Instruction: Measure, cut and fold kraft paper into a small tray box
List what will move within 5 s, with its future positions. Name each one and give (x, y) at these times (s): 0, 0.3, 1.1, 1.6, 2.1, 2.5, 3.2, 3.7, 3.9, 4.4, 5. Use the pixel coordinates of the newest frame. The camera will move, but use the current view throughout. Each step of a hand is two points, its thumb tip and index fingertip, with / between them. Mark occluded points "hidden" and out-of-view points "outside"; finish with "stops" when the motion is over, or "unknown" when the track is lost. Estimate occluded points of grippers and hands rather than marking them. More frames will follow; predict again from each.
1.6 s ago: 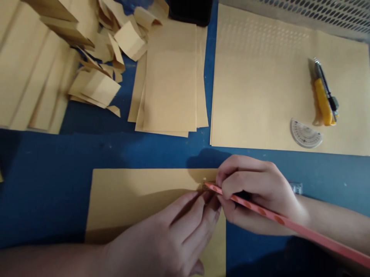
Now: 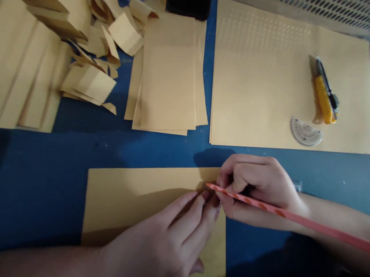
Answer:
pink pencil: (288, 215) (288, 215) (286, 211) (287, 212) (290, 214) (293, 213) (291, 211) (290, 210) (290, 209) (289, 209) (293, 210)
right hand: (220, 188)/(240, 203) (220, 187)/(241, 202) (221, 185)/(239, 201) (222, 187)/(239, 199) (222, 189)/(242, 201) (225, 187)/(244, 200) (226, 186)/(246, 198) (227, 188)/(244, 198) (227, 187)/(245, 198) (227, 189)/(244, 199) (233, 188)/(251, 199)

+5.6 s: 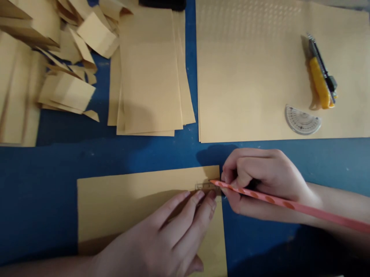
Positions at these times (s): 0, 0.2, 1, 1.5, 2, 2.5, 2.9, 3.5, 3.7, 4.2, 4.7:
pink pencil: (290, 205) (290, 204) (289, 204) (288, 203) (291, 201) (296, 210) (295, 207) (295, 207) stops
right hand: (226, 185)/(243, 197) (225, 183)/(244, 195) (226, 185)/(242, 195) (226, 185)/(244, 195) (227, 182)/(243, 194) (231, 186)/(248, 198) (233, 187)/(249, 195) stops

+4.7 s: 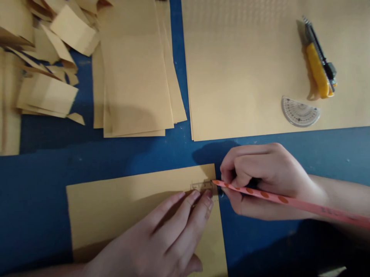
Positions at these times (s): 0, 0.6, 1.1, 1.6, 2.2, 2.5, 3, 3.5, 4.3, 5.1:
pink pencil: (291, 202) (293, 198) (325, 261) (272, 230) outside outside outside outside (266, 276) (266, 276)
clear plastic ruler: (209, 187) (211, 187) (233, 203) (236, 196) (236, 251) (235, 254) (233, 247) stops
kraft paper sheet with pencil marks: (145, 222) (145, 222) (145, 222) (153, 235) (151, 207) (149, 218) (150, 206) stops
left hand: (206, 255)/(209, 204) (208, 258)/(211, 206) (195, 245)/(194, 195) (184, 220)/(168, 152) (176, 182)/(167, 147) (195, 251)/(203, 211) (193, 246)/(203, 213) (195, 265)/(204, 257) (198, 264)/(205, 254) (198, 262)/(203, 253)
right hand: (231, 184)/(244, 194) (227, 181)/(249, 192) (256, 188)/(243, 201) (245, 201)/(239, 190) (242, 255)/(243, 243) (241, 258)/(243, 247) (237, 254)/(240, 242) (235, 253)/(239, 243) (234, 250)/(240, 239) (234, 251)/(240, 238)

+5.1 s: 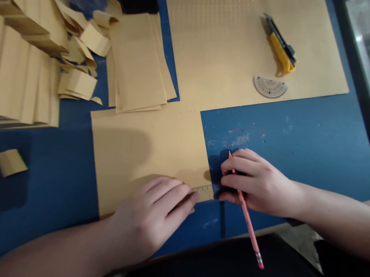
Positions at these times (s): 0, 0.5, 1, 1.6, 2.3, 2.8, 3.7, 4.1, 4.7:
pink pencil: (244, 207) (244, 206) (244, 207) (244, 207) (244, 206) (263, 220) (257, 220) (257, 220) (280, 215)
left hand: (190, 203)/(195, 198) (190, 202)/(196, 197) (190, 202)/(195, 198) (201, 234)/(206, 204) (210, 256)/(209, 207) (206, 246)/(206, 207) (206, 245)/(206, 207) (205, 245)/(207, 207) (207, 247)/(210, 209)
right hand: (219, 193)/(225, 187) (219, 193)/(224, 187) (219, 192)/(225, 187) (220, 192)/(227, 188) (219, 192)/(222, 185) (228, 192)/(219, 194) (226, 200)/(223, 186) (226, 199)/(223, 186) (237, 200)/(229, 184)

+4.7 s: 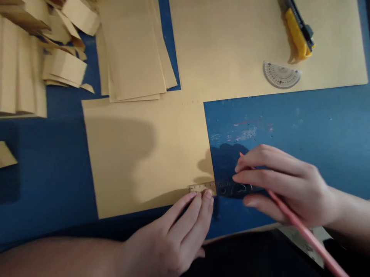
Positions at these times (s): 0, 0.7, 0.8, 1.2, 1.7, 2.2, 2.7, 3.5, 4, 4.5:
pink pencil: (292, 218) (264, 211) (262, 207) (258, 203) (258, 203) (255, 202) (256, 198) stops
clear plastic ruler: (223, 187) (200, 191) stops
left hand: (209, 243)/(212, 206) (204, 234)/(210, 209) (202, 231)/(209, 209) (201, 227)/(210, 207) (202, 227)/(211, 206) (201, 226)/(210, 207) (201, 227)/(210, 206) (200, 227)/(211, 207) (198, 227)/(210, 208) (200, 224)/(211, 206)
right hand: (243, 199)/(234, 182) (208, 188)/(211, 199) (206, 185)/(213, 198) (204, 183)/(216, 195) (204, 184)/(217, 196) (203, 185)/(211, 197) (203, 179)/(215, 192) (203, 182)/(215, 194) stops

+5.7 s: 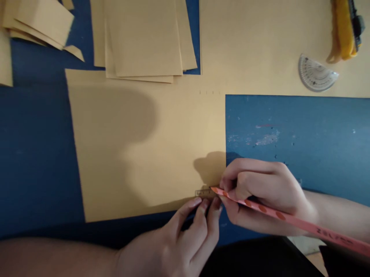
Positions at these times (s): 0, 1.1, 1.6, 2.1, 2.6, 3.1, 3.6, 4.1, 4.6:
pink pencil: (292, 221) (289, 218) (297, 220) (296, 223) (298, 223) (296, 222) (295, 221) (295, 222) (303, 224)
left hand: (203, 233)/(217, 214) (204, 234)/(218, 215) (200, 232)/(217, 214) (199, 236)/(217, 214) (206, 241)/(216, 216) (202, 236)/(217, 213) (204, 237)/(216, 213) (210, 244)/(217, 212) (208, 248)/(215, 214)
right hand: (222, 191)/(239, 206) (225, 189)/(240, 203) (230, 190)/(249, 206) (229, 190)/(247, 205) (231, 190)/(246, 207) (231, 192)/(246, 207) (232, 191)/(247, 207) (231, 191)/(245, 208) (238, 191)/(259, 209)

